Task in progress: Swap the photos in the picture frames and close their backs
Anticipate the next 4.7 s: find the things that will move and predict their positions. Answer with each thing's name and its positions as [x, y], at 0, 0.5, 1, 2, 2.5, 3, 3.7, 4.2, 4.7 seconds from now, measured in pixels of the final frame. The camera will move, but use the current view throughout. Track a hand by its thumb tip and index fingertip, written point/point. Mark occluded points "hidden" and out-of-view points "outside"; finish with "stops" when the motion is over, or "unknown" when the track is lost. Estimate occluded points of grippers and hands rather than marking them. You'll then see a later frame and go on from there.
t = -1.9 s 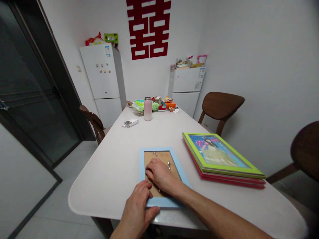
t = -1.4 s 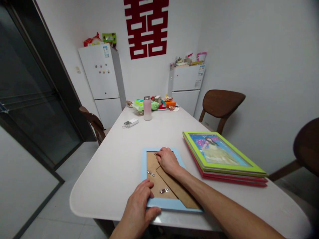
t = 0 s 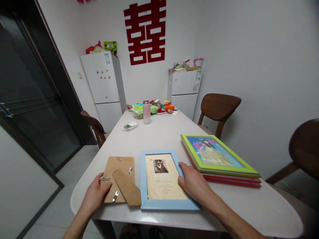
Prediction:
pink portrait photo with cream paper insert: [163, 176] [165, 175] [146, 163] [138, 177] [159, 172] [168, 177] [166, 176] [163, 177] [163, 180]
left hand: [110, 181]/[108, 174] [176, 196]/[168, 172] [145, 184]/[144, 167] [141, 200]/[142, 177] [143, 177]/[138, 166] [153, 199]/[151, 179] [157, 199]/[156, 184] [156, 198]/[158, 187] [154, 197]/[159, 188]
right hand: [182, 176]/[179, 163] [180, 172]/[179, 154] [177, 173]/[178, 157] [147, 174]/[142, 166] [166, 165]/[163, 155] [174, 166]/[170, 157] [171, 164]/[168, 157] [169, 170]/[167, 168] [176, 183]/[169, 173]

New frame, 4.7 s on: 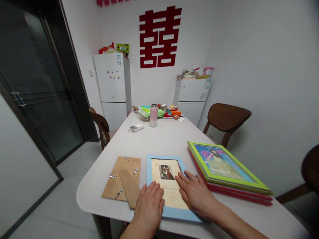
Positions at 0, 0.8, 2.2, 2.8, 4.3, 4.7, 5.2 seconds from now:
brown backing board with stand: [124, 179] [123, 177] [171, 179] [172, 180] [173, 182] stops
left hand: [160, 199]/[166, 191] [116, 199]/[114, 182] [172, 217]/[168, 197] [175, 216]/[177, 195] [176, 222]/[171, 204] stops
right hand: [183, 188]/[175, 178] [127, 196]/[126, 178] [180, 175]/[176, 173] [184, 174]/[176, 172] [181, 187]/[178, 176] [182, 176]/[178, 177] [180, 172]/[177, 175]

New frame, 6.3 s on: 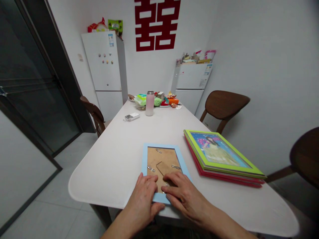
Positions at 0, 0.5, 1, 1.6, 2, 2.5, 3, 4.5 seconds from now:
light blue picture frame: [165, 173] [165, 172] [164, 172] [165, 175] [164, 172] [169, 156] [232, 141] [209, 141]
brown backing board with stand: [164, 171] [164, 171] [164, 171] [164, 171] [164, 171] [148, 136] hidden hidden
pink portrait photo with cream paper insert: hidden hidden hidden hidden hidden [172, 154] [228, 139] [208, 140]
stack of green and red picture frames: [218, 154] [218, 154] [218, 154] [218, 154] [218, 154] [218, 154] [218, 154] [212, 164]
left hand: [161, 207]/[160, 193] [161, 209]/[161, 190] [161, 207]/[161, 188] [161, 210]/[160, 188] [162, 203]/[160, 195] [181, 182]/[167, 168] [230, 156]/[223, 153] [193, 143]/[184, 140]
right hand: [168, 194]/[160, 193] [155, 172]/[150, 171] [151, 168]/[149, 171] [158, 149]/[158, 151] [160, 146]/[160, 148] [183, 162]/[176, 155] [253, 139]/[245, 131] [235, 142]/[232, 134]

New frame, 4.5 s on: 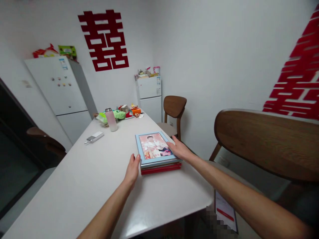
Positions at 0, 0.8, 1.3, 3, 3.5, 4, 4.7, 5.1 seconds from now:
light blue picture frame: [156, 147] [145, 157] [145, 157] [108, 148] [109, 139] [114, 212] [122, 205] [125, 204]
brown backing board with stand: hidden hidden hidden hidden hidden [116, 204] [123, 202] [125, 201]
pink portrait photo with cream paper insert: [155, 146] [144, 156] [144, 156] [108, 148] [106, 139] hidden hidden hidden
stack of green and red picture frames: [159, 167] [149, 178] [149, 178] [113, 163] [109, 154] stops
left hand: [138, 155]/[136, 152] [102, 152]/[92, 129] [89, 137]/[106, 157] [100, 157]/[100, 155] [98, 162]/[101, 153] [92, 190]/[108, 177] [102, 205]/[96, 185] [103, 215]/[99, 189]
right hand: [168, 143]/[168, 136] [103, 155]/[109, 127] [119, 134]/[120, 157] unknown

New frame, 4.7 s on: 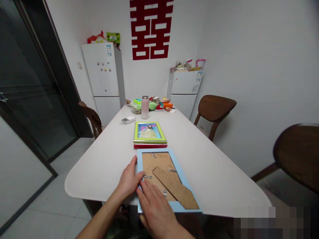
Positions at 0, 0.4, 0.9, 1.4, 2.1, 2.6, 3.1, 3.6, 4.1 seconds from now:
brown backing board with stand: [163, 177] [162, 177] [161, 177] [161, 178] [161, 178] [161, 178] [163, 176] [126, 175] [117, 177]
left hand: [142, 172]/[137, 156] [145, 180]/[140, 159] [144, 178]/[140, 159] [142, 178]/[140, 159] [141, 179]/[139, 160] [142, 178]/[139, 159] [145, 173]/[140, 160] [118, 166]/[115, 158] [109, 169]/[106, 161]
right hand: [141, 208]/[137, 188] [178, 171]/[173, 168] [171, 180]/[165, 177] [160, 193]/[157, 194] [152, 162]/[151, 164] [156, 161]/[154, 155] [171, 180]/[163, 171] [175, 168]/[171, 160] [184, 169]/[181, 158]

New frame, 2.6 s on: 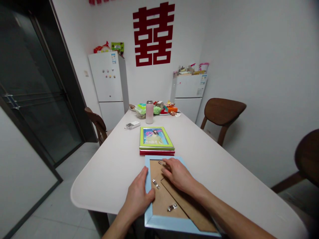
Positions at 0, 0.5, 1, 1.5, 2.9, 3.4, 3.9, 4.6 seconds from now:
light blue picture frame: [173, 192] [177, 195] [178, 192] [179, 191] [189, 188] [187, 192] [195, 195] [195, 195]
brown backing board with stand: [172, 190] [174, 187] [134, 184] [125, 186] stops
pink portrait photo with cream paper insert: hidden hidden [176, 189] [178, 189] [164, 175] [157, 185] [159, 185] [196, 187]
left hand: [151, 188]/[147, 167] [154, 183]/[148, 168] [126, 175]/[122, 166] [115, 178]/[112, 169] [156, 184]/[150, 163] [144, 200]/[139, 187] [154, 216]/[161, 189] [171, 195]/[159, 174]
right hand: [165, 170]/[162, 163] [183, 192]/[173, 181] [186, 178]/[182, 169] [196, 179]/[192, 167] [202, 179]/[195, 168] [204, 182]/[203, 175] [173, 182]/[170, 166] [199, 170]/[193, 159]

